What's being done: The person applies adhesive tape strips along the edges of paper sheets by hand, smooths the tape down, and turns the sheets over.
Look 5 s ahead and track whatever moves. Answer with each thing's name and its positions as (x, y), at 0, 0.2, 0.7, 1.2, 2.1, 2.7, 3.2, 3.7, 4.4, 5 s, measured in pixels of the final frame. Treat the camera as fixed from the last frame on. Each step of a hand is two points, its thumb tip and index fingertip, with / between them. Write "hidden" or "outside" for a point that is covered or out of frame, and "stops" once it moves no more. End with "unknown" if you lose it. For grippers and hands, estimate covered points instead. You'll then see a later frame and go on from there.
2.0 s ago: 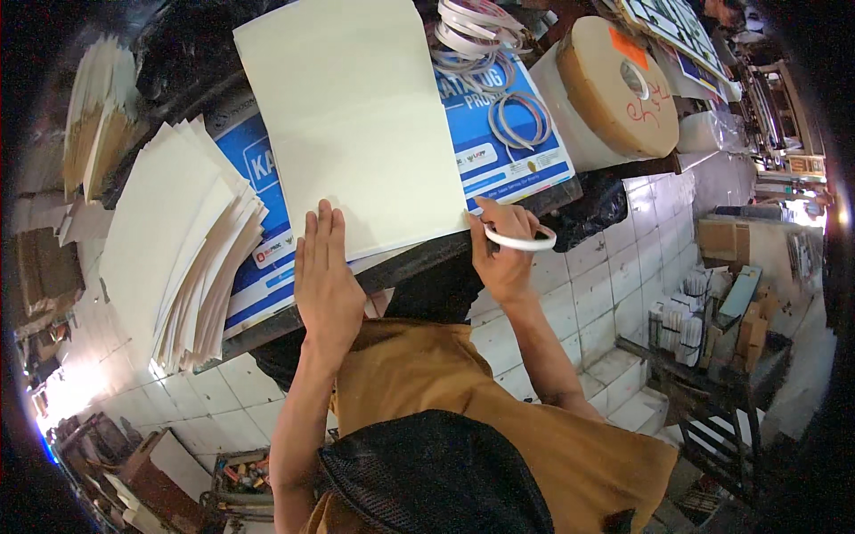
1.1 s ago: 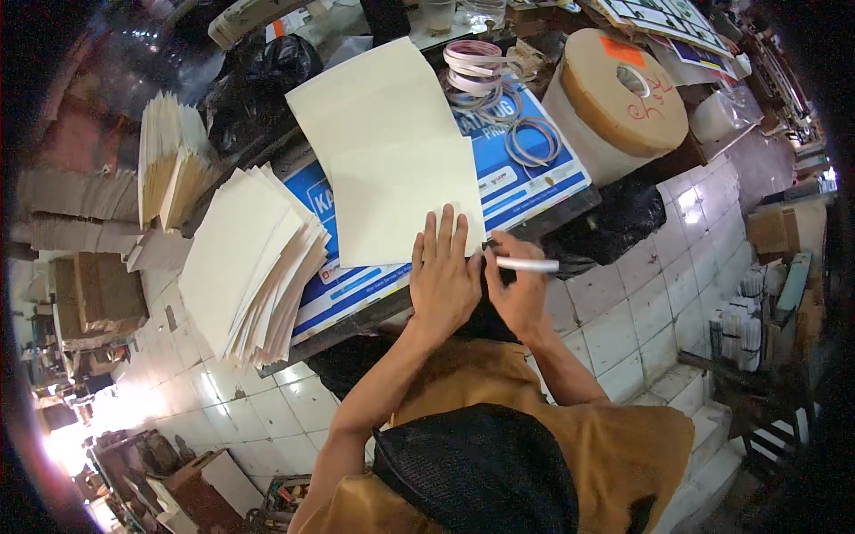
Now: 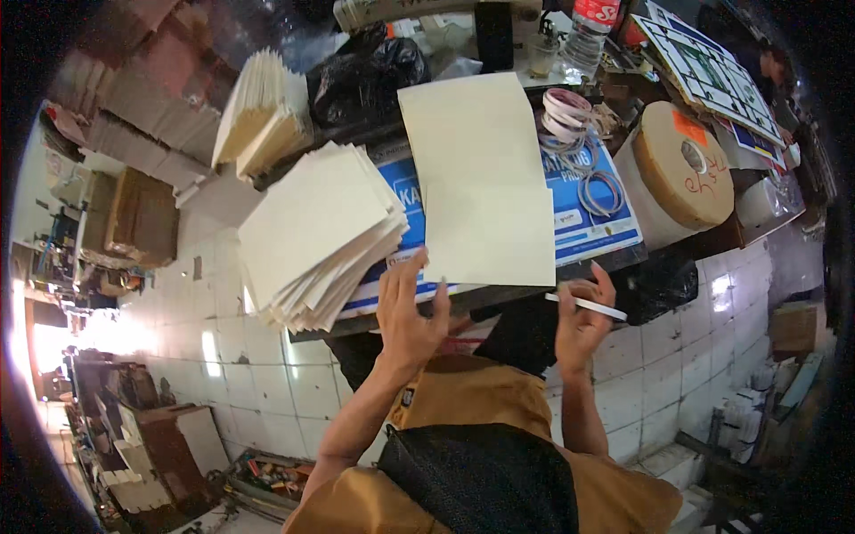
white tape roll: (594, 307) (553, 296) (501, 297) (507, 289) (608, 277) (586, 288) (596, 298) (646, 334) (632, 324) (515, 282)
cream paper sheet: (489, 235) (489, 235) (492, 237) (492, 236) (502, 235) (487, 238) (490, 240) (452, 151) (311, 218) (311, 218)
cream paper sheet: (470, 133) (470, 133) (470, 133) (470, 133) (470, 133) (470, 133) (470, 133) (470, 133) (475, 143) (491, 230)
left hand: (427, 285)/(410, 250) (460, 313)/(432, 276) (458, 324)/(431, 290) (467, 325)/(447, 294) (470, 329)/(464, 296) (528, 285)/(519, 244) (543, 293)/(528, 250) (422, 225)/(423, 181) (491, 185)/(488, 152) (448, 317)/(421, 283)
right hand: (562, 291)/(590, 266) (513, 282)/(539, 251) (463, 291)/(473, 258) (472, 288)/(484, 254) (578, 264)/(586, 247) (552, 283)/(564, 269) (562, 295)/(568, 286) (625, 316)/(640, 305) (608, 307)/(627, 291) (478, 284)/(481, 263)

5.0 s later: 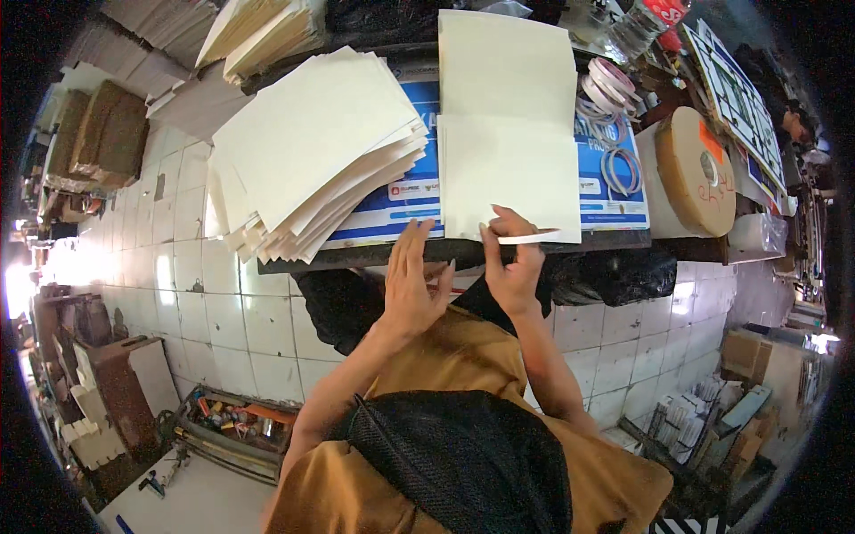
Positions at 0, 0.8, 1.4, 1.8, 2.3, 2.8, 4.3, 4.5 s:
white tape roll: (528, 238) (531, 232) (617, 253) (610, 252) (596, 271) (639, 321) (553, 230) (516, 225)
cream paper sheet: (509, 178) (509, 177) (507, 182) (509, 181) (495, 178) (494, 178) (307, 128) (307, 128)
left hand: (445, 262)/(426, 220) (457, 276)/(447, 234) (466, 283)/(462, 240) (468, 278)/(461, 233) (536, 255)/(539, 209) (531, 257)/(531, 208) (461, 256)/(437, 210) (459, 262)/(435, 217)
right hand: (487, 232)/(496, 210) (503, 225)/(523, 202) (589, 237)/(607, 222) (581, 236)/(594, 221) (565, 260)/(579, 243) (617, 295)/(630, 285) (511, 224)/(520, 205) (474, 225)/(477, 200)

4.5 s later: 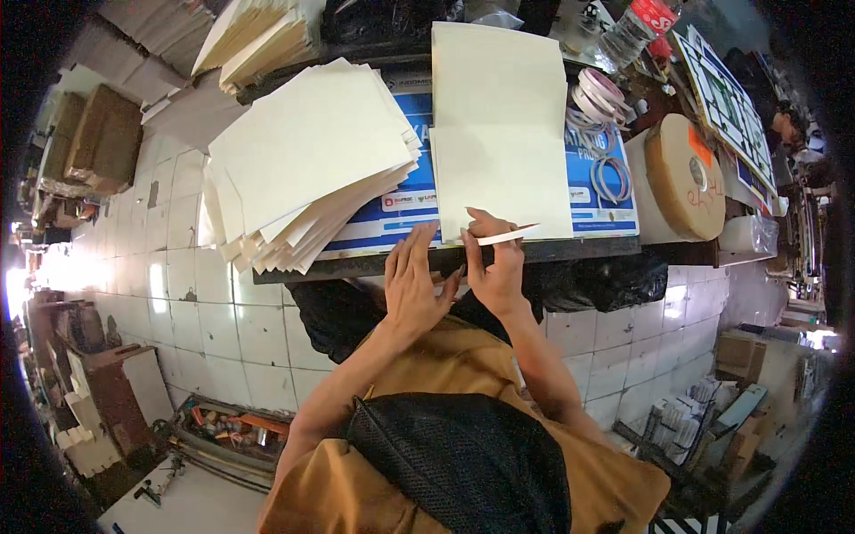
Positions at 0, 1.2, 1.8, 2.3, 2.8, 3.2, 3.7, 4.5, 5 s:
white tape roll: (508, 235) (612, 242) (599, 239) (564, 245) (589, 268) (621, 328) (620, 305) (593, 273) (506, 246)
cream paper sheet: (502, 182) (501, 184) (496, 186) (483, 178) (474, 182) (475, 190) (229, 37) (300, 143) (300, 143)
cream paper sheet: hidden hidden hidden hidden hidden hidden (541, 187) (498, 192) (492, 191)
left hand: (451, 271)/(428, 227) (460, 278)/(449, 238) (460, 278)/(457, 243) (495, 243)/(485, 201) (519, 257)/(520, 215) (521, 267)/(520, 224) (292, 163)/(299, 110) (503, 231)/(484, 180) (431, 270)/(421, 226)
right hand: (467, 235)/(469, 211) (583, 236)/(593, 226) (571, 233)/(577, 229) (531, 249)/(540, 242) (557, 260)/(592, 237) (596, 300)/(610, 291) (618, 293)/(626, 281) (565, 255)/(581, 233) (460, 238)/(468, 210)

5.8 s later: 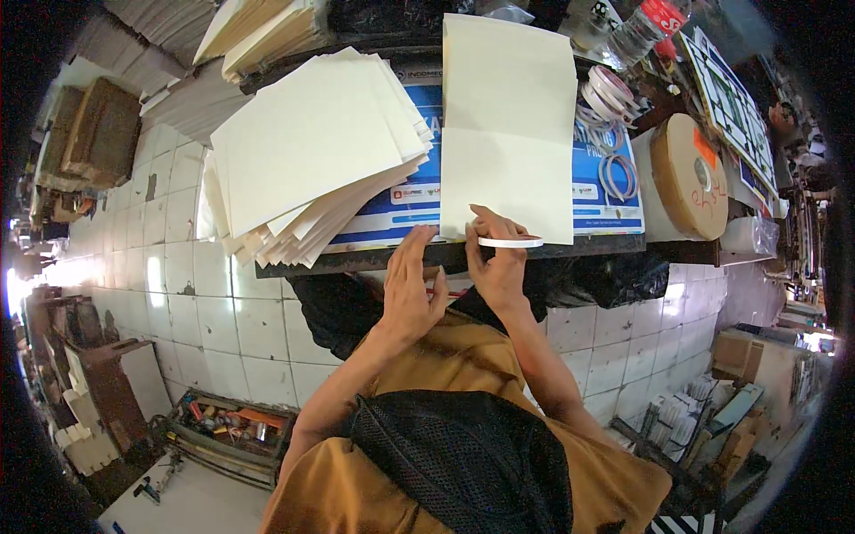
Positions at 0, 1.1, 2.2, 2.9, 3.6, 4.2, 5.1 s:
white tape roll: (510, 242) (608, 242) (594, 270) (647, 315) (630, 299) (527, 235) (608, 239)
cream paper sheet: (508, 186) (506, 185) (483, 177) (523, 158) (304, 135) stops
cream paper sheet: (509, 76) (509, 76) (509, 76) (509, 76) (511, 90) (491, 182) (491, 184)
left hand: (436, 273)/(427, 230) (455, 280)/(458, 242) (526, 250)/(524, 210) (477, 209)/(503, 176) (541, 122)/(536, 79) (436, 267)/(409, 227) (456, 291)/(446, 251)
right hand: (470, 234)/(474, 206) (578, 235)/(581, 231) (565, 254)/(576, 246) (641, 297)/(645, 290) (625, 289)/(631, 281) (485, 236)/(487, 230) (574, 233)/(579, 225)

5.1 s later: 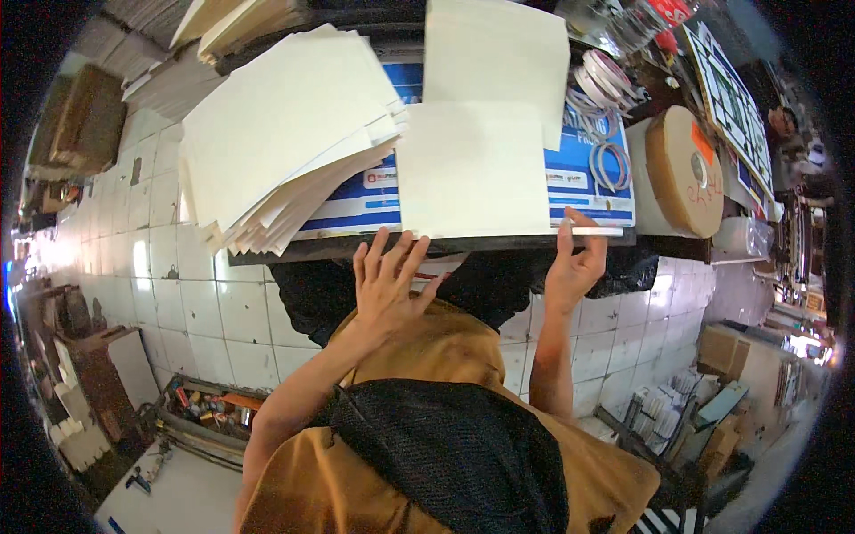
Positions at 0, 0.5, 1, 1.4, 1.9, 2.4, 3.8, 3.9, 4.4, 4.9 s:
white tape roll: (596, 231) (577, 225) (571, 257) (564, 302) (604, 301) (518, 261) (571, 253) (571, 250) (559, 247) (584, 278)
cream paper sheet: (473, 168) (470, 169) (461, 162) (461, 161) (264, 55) (276, 115) stops
left hand: (434, 279)/(423, 237) (434, 283)/(427, 242) (498, 241)/(502, 198) (502, 242)/(500, 197) (363, 198)/(383, 147) (360, 240)/(352, 201) (407, 259)/(405, 215) (407, 260)/(406, 216) (441, 237)/(432, 189) (513, 241)/(507, 199)
right hand: (560, 223)/(566, 215) (545, 225)/(550, 219) (533, 249)/(539, 243) (539, 270)/(543, 266) (607, 287)/(606, 277) (470, 235)/(477, 217) (540, 237)/(547, 231) (537, 238)/(544, 231) (523, 240)/(529, 229) (553, 256)/(562, 243)

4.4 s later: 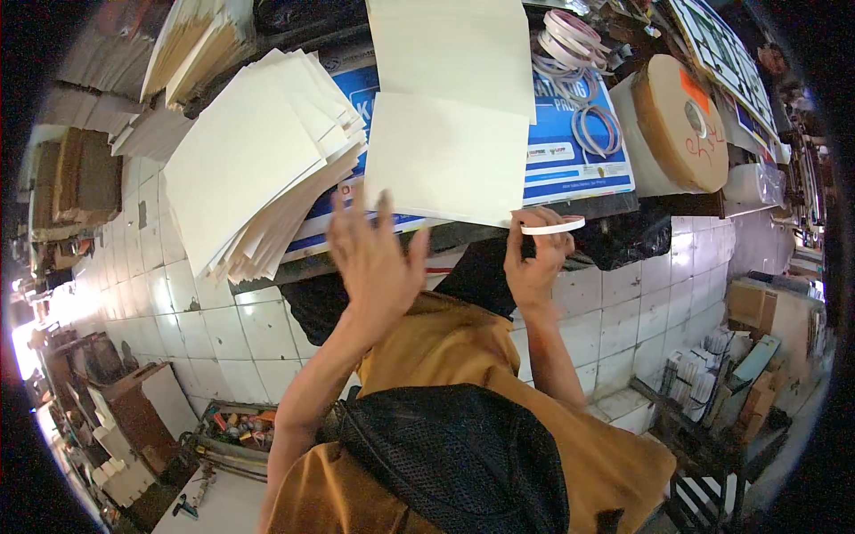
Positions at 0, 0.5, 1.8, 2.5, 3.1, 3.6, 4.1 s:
white tape roll: (553, 226) (585, 256) (611, 261) (471, 211) (476, 207) (477, 197) (563, 188)
cream paper sheet: (446, 159) (442, 159) (242, 152) stops
cream paper sheet: (450, 47) (450, 47) (452, 54) (449, 128) (451, 127) (452, 144) (450, 145)
left hand: (426, 235)/(407, 189) (504, 227)/(490, 184) (490, 85)/(483, 45) (396, 233)/(377, 193) (396, 239)/(383, 195) (402, 246)/(392, 214) (400, 245)/(391, 217)
right hand: (514, 225)/(518, 212) (549, 236)/(555, 221) (610, 251)/(616, 233) (422, 212)/(416, 194) (432, 203)/(424, 183) (438, 200)/(434, 179) (523, 185)/(530, 182)

